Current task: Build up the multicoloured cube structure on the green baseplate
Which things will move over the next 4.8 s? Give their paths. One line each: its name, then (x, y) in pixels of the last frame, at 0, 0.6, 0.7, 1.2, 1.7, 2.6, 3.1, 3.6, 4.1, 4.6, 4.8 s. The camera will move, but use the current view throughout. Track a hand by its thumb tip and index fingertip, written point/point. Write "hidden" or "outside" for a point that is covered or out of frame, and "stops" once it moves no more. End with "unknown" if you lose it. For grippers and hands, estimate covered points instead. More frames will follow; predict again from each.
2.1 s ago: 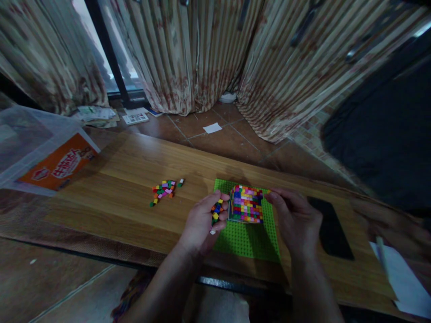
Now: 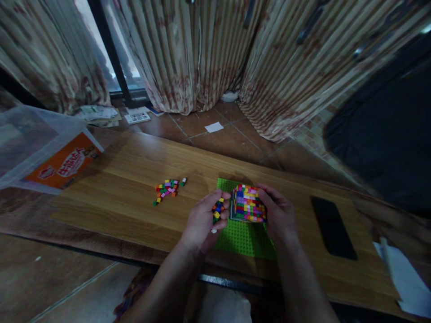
handful of small coloured cubes: (218, 211) (213, 209) (211, 208) (210, 204) (218, 213) (225, 217) (227, 220) (226, 219) (225, 218) (223, 214) (223, 214)
small yellow cube: hidden hidden (217, 219) (214, 216) (238, 201) (235, 202) (232, 204) hidden hidden hidden hidden
small white cube: (214, 231) (214, 227) (212, 225) (210, 223) (216, 229) (219, 237) (221, 239) (217, 241) (217, 239) stops
left hand: (223, 190)/(228, 198) (215, 190)/(222, 192) (212, 188)/(218, 189) (205, 184)/(214, 183) (216, 191)/(225, 194) (234, 200)/(232, 206) (236, 204)/(234, 210) (241, 205)/(240, 212) (238, 203)/(237, 209) (234, 201)/(235, 207) (234, 201)/(234, 207)
right hand: (258, 190)/(258, 186) (279, 187)/(277, 185) (282, 189)/(282, 187) (217, 219)/(213, 217) (239, 207)/(237, 203) (239, 204)/(232, 204) (238, 205)/(233, 210) (243, 205)/(237, 200) (254, 207)/(249, 202) (258, 195)/(257, 196) (256, 194)/(256, 195)

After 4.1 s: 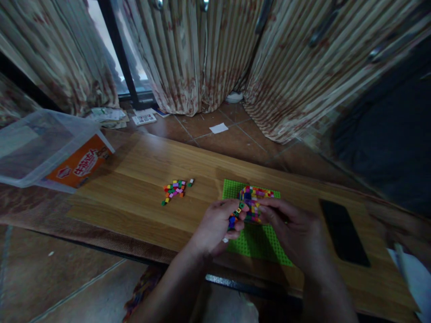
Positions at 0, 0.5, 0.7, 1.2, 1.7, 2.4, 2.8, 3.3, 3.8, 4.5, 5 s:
right hand: (263, 209)/(258, 204) (267, 197)/(265, 197) (264, 195)/(264, 197) (260, 193)/(264, 192) (271, 192)/(269, 192) (247, 208)/(241, 205) (271, 199)/(276, 196) (271, 198)/(262, 195) (264, 199)/(254, 188) (263, 200)/(252, 194) (262, 194)/(259, 186)

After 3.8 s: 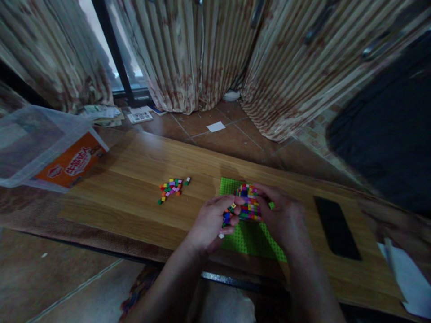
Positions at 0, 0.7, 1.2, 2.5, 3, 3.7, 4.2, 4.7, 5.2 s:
handful of small coloured cubes: (229, 214) (229, 215) (229, 214) (210, 203) stops
small white cube: (222, 235) (222, 235) (221, 235) (216, 221) (232, 219) (254, 206) (264, 195) hidden hidden
left hand: (240, 198)/(242, 203) (239, 198)/(245, 201) (239, 198)/(244, 201) (209, 185)/(216, 184) (207, 183)/(214, 182) (211, 186)/(215, 184) stops
right hand: (260, 196)/(251, 186) (259, 197)/(248, 192) (258, 192)/(255, 184) (213, 227)/(214, 226) (232, 220)/(229, 218) (255, 209)/(254, 200) (268, 197)/(263, 195) (255, 193)/(251, 193) (254, 191)/(252, 193)

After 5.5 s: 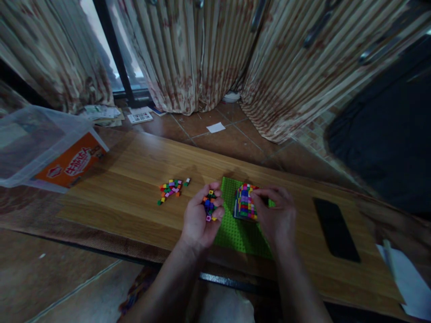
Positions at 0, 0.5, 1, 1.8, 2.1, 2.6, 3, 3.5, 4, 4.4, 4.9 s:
small yellow cube: (214, 218) (215, 219) (217, 219) (232, 210) (238, 207) hidden hidden hidden hidden hidden hidden
right hand: (255, 193)/(252, 195) (256, 198)/(252, 194) (261, 200)/(258, 192) (221, 218)/(220, 220) (240, 210)/(238, 207) (257, 196)/(250, 193) (253, 195)/(247, 193) (255, 190)/(255, 184) (251, 187)/(252, 184) (266, 189)/(266, 184) (213, 227)/(215, 224)

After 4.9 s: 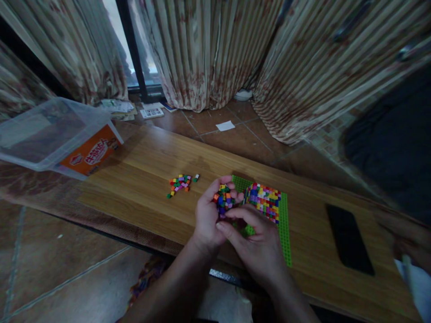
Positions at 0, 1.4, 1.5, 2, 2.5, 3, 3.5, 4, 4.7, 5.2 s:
small pink cube: (222, 219) (260, 191) (258, 192) hidden hidden hidden hidden hidden hidden hidden
small green cube: hidden hidden hidden hidden hidden (228, 210) (231, 211) (229, 213) (237, 212) (242, 211)
right hand: (221, 223)/(223, 220) (265, 196)/(261, 193) (262, 194)/(258, 192) (258, 192)/(258, 190) (260, 194)/(257, 192) (266, 198)/(263, 191) (238, 208)/(234, 199) (232, 218)/(229, 213) (225, 228)/(215, 225) (248, 214)/(240, 209)

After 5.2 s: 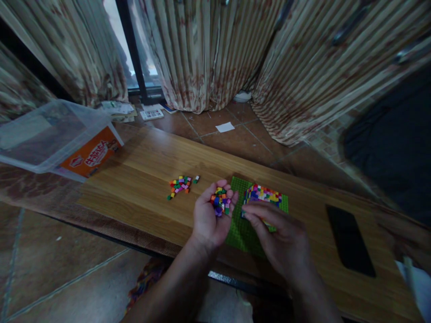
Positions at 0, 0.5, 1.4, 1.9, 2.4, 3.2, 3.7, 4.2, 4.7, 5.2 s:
green baseplate with multicoloured cube structure: (259, 216) (259, 216) (259, 216) (247, 220) stops
handful of small coloured cubes: (222, 201) (219, 200) (218, 199) (221, 199) (234, 204) (233, 205) (215, 197) stops
small magenta cube: hidden hidden hidden hidden (246, 204) (270, 198) (271, 205) (266, 206) hidden hidden
left hand: (217, 185)/(223, 184) (216, 184)/(221, 183) (214, 184)/(220, 183) (217, 182)/(225, 181) (228, 185)/(238, 183) (228, 188)/(234, 183) (209, 182)/(214, 176) stops
right hand: (249, 216)/(240, 211) (258, 190)/(254, 190) (271, 197)/(271, 184) (258, 199)/(253, 188) (247, 211)/(246, 201) (273, 204)/(273, 201) (270, 208)/(272, 207) (268, 209)/(267, 206) (261, 209)/(262, 207) (264, 207)/(264, 209)

